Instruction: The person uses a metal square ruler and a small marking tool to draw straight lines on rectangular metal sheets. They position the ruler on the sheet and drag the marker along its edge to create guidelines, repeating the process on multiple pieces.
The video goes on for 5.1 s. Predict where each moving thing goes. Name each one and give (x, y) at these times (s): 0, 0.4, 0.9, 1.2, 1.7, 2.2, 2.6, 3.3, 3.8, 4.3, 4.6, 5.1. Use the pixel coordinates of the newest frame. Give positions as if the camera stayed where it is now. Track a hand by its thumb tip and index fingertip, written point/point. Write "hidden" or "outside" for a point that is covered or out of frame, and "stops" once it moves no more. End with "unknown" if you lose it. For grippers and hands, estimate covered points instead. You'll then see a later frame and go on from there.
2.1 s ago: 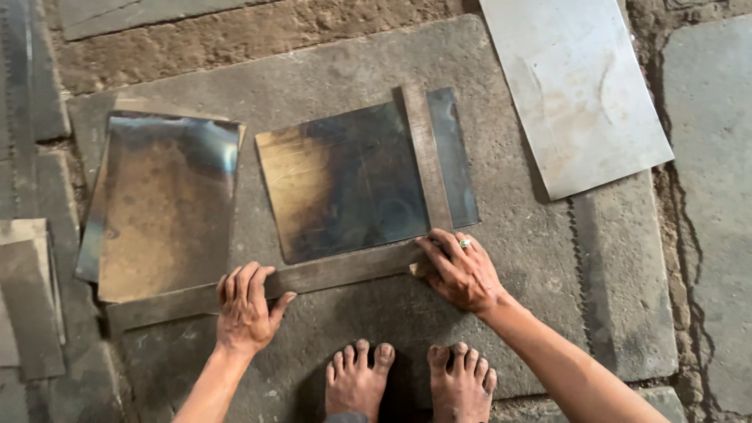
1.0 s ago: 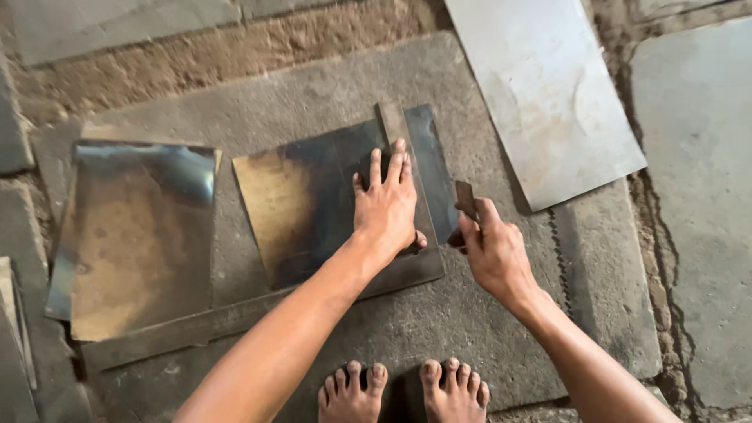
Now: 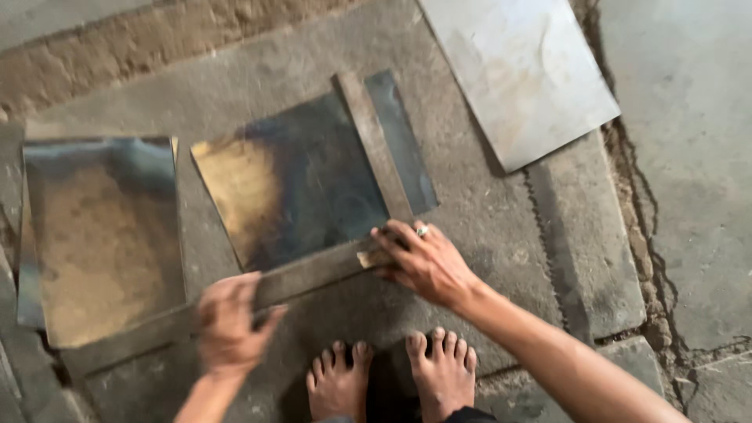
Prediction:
L-shaped metal square ruler: (308, 275) (322, 273) (319, 274) (320, 271) (321, 267) (282, 281) (298, 279) (314, 267) (342, 267) (301, 162) (303, 164) (312, 154)
small flat marking tool: (371, 257) (394, 252) (389, 256) (388, 254) (391, 248) (425, 135) (393, 97) (374, 249) (362, 187) (348, 117) (349, 124) (319, 206)
dark blue and gold metal sheet: (315, 174) (315, 174) (315, 174) (315, 174) (315, 174) (315, 174) (315, 174) (311, 174) (366, 171) stops
left hand: (283, 301)/(253, 270) (264, 310)/(234, 290) (262, 312)/(229, 291) (263, 310)/(231, 289) (264, 308)/(233, 285) (414, 219)/(387, 129) (417, 227)/(390, 137) (273, 213)/(198, 178) (292, 301)/(274, 270) (256, 206)/(242, 171) (255, 211)/(243, 174) (271, 194)/(256, 166)
right hand: (387, 274)/(378, 234) (408, 262)/(400, 224) (406, 267)/(396, 228) (404, 264)/(396, 226) (403, 258)/(399, 219) (435, 156)/(439, 125) (416, 126)/(406, 81) (413, 257)/(379, 224) (408, 268)/(420, 225) (349, 152)/(358, 102) (349, 156)/(360, 108) (335, 218)/(324, 179)

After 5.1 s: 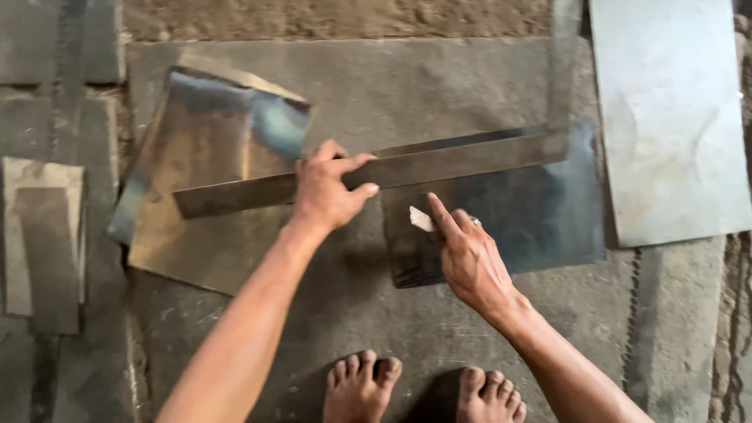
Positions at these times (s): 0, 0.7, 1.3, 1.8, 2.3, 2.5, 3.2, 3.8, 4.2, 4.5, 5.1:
L-shaped metal square ruler: (429, 167) (423, 169) (426, 168) (428, 165) (415, 244) (422, 248) (421, 247) (436, 247) stops
small flat marking tool: (422, 220) (427, 198) (421, 200) (418, 194) (489, 218) (491, 223) (477, 251) (435, 273) (436, 274) (427, 287) (426, 276)
left hand: (374, 191)/(371, 161) (382, 194)/(381, 163) (380, 191)/(382, 159) (380, 194)/(380, 162) (370, 258)/(366, 227) (369, 267)/(366, 235) (386, 268)/(385, 231) (393, 268)/(395, 235) stops
right hand: (435, 237)/(436, 195) (425, 208)/(432, 191) (420, 213)/(428, 196) (404, 244)/(419, 233) (466, 254)/(502, 208) (472, 253)/(505, 217) (473, 269)/(487, 233) (436, 284)/(441, 266) (441, 282)/(448, 267) (423, 300)/(425, 284) (426, 284)/(431, 265)

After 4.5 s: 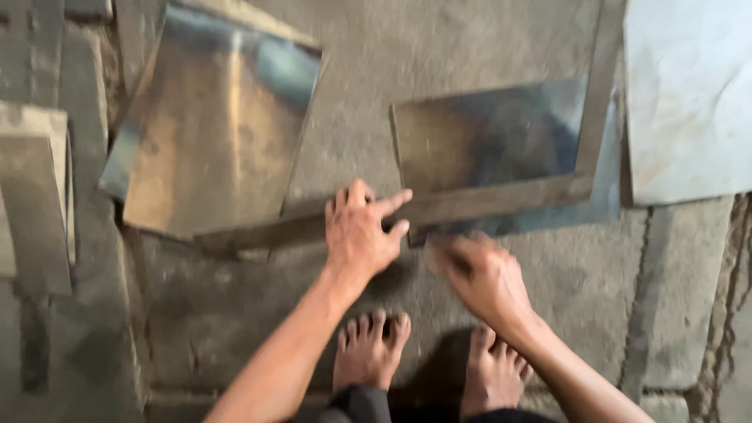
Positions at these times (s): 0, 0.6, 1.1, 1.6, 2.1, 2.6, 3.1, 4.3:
L-shaped metal square ruler: (452, 204) (454, 206) (424, 228) (314, 281) (313, 284) (313, 283) (340, 278) (330, 280)
small flat marking tool: (438, 249) (437, 238) (478, 213) (450, 237) (423, 259) (398, 279) (447, 241) (384, 280)
left hand: (405, 228)/(409, 194) (404, 229)/(408, 195) (385, 253)/(381, 217) (262, 301)/(234, 272) (269, 305)/(240, 276) (269, 301)/(241, 273) (326, 267)/(313, 228) (318, 298)/(301, 255)
right hand: (434, 262)/(436, 246) (437, 245)/(442, 227) (461, 257)/(483, 209) (397, 287)/(395, 252) (406, 292)/(401, 257) (409, 292)/(403, 255) (452, 265)/(462, 224) (407, 289)/(397, 252)

